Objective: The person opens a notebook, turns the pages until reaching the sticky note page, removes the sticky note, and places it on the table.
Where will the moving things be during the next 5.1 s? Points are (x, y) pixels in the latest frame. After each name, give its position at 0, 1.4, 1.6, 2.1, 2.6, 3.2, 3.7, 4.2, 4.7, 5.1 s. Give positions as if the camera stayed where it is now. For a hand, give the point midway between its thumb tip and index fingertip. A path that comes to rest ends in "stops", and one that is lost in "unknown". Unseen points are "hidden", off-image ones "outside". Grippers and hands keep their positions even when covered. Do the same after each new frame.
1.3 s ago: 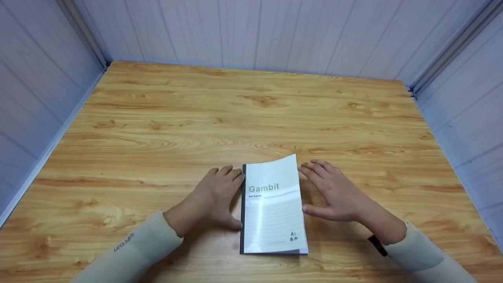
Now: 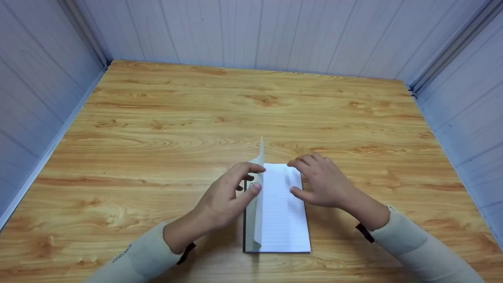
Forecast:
left hand: (261, 176) (242, 168) (243, 168) (243, 169) (243, 169) (250, 173) (248, 176) (246, 178) (243, 176) (242, 176)
right hand: (287, 176) (289, 179) (288, 178) (294, 163) (278, 175) (261, 185) (268, 183) (292, 175) stops

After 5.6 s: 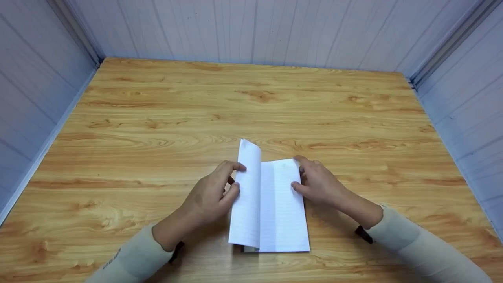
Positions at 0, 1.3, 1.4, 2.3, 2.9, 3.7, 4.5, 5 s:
white Gambit notebook: (269, 204) (251, 203) stops
left hand: (238, 174) (212, 170) (209, 170) (216, 172) (213, 173) (206, 168) stops
right hand: (291, 169) (284, 167) (281, 168) (245, 189) (248, 188) (289, 177) (285, 180) (286, 180)

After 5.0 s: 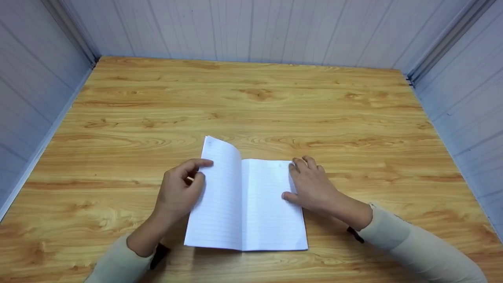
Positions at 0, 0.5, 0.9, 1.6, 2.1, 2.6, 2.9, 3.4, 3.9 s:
right hand: (284, 178) (280, 180) (283, 170) (283, 171) (265, 180) (256, 189) (250, 196) (250, 196) (278, 175)

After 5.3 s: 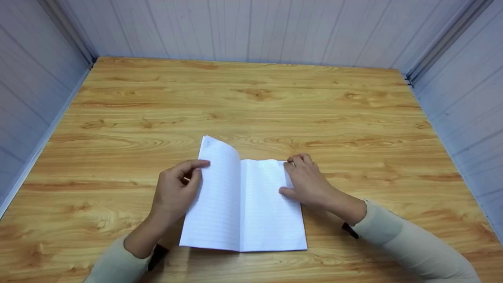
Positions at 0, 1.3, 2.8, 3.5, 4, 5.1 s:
right hand: (279, 175) (287, 164) (257, 178) (251, 185) stops

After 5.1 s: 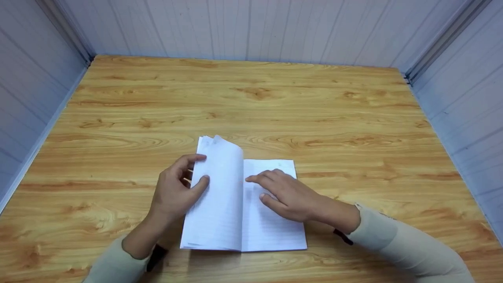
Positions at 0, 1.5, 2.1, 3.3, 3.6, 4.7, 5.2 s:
right hand: (251, 186) (281, 175) (281, 175) (280, 176) (279, 176) (277, 167) (261, 180)

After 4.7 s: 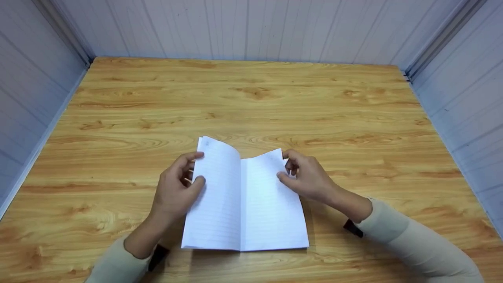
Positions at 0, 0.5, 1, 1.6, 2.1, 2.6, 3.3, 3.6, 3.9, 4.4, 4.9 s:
right hand: (276, 166) (261, 179) (251, 191) (240, 197) (264, 175) (281, 173) stops

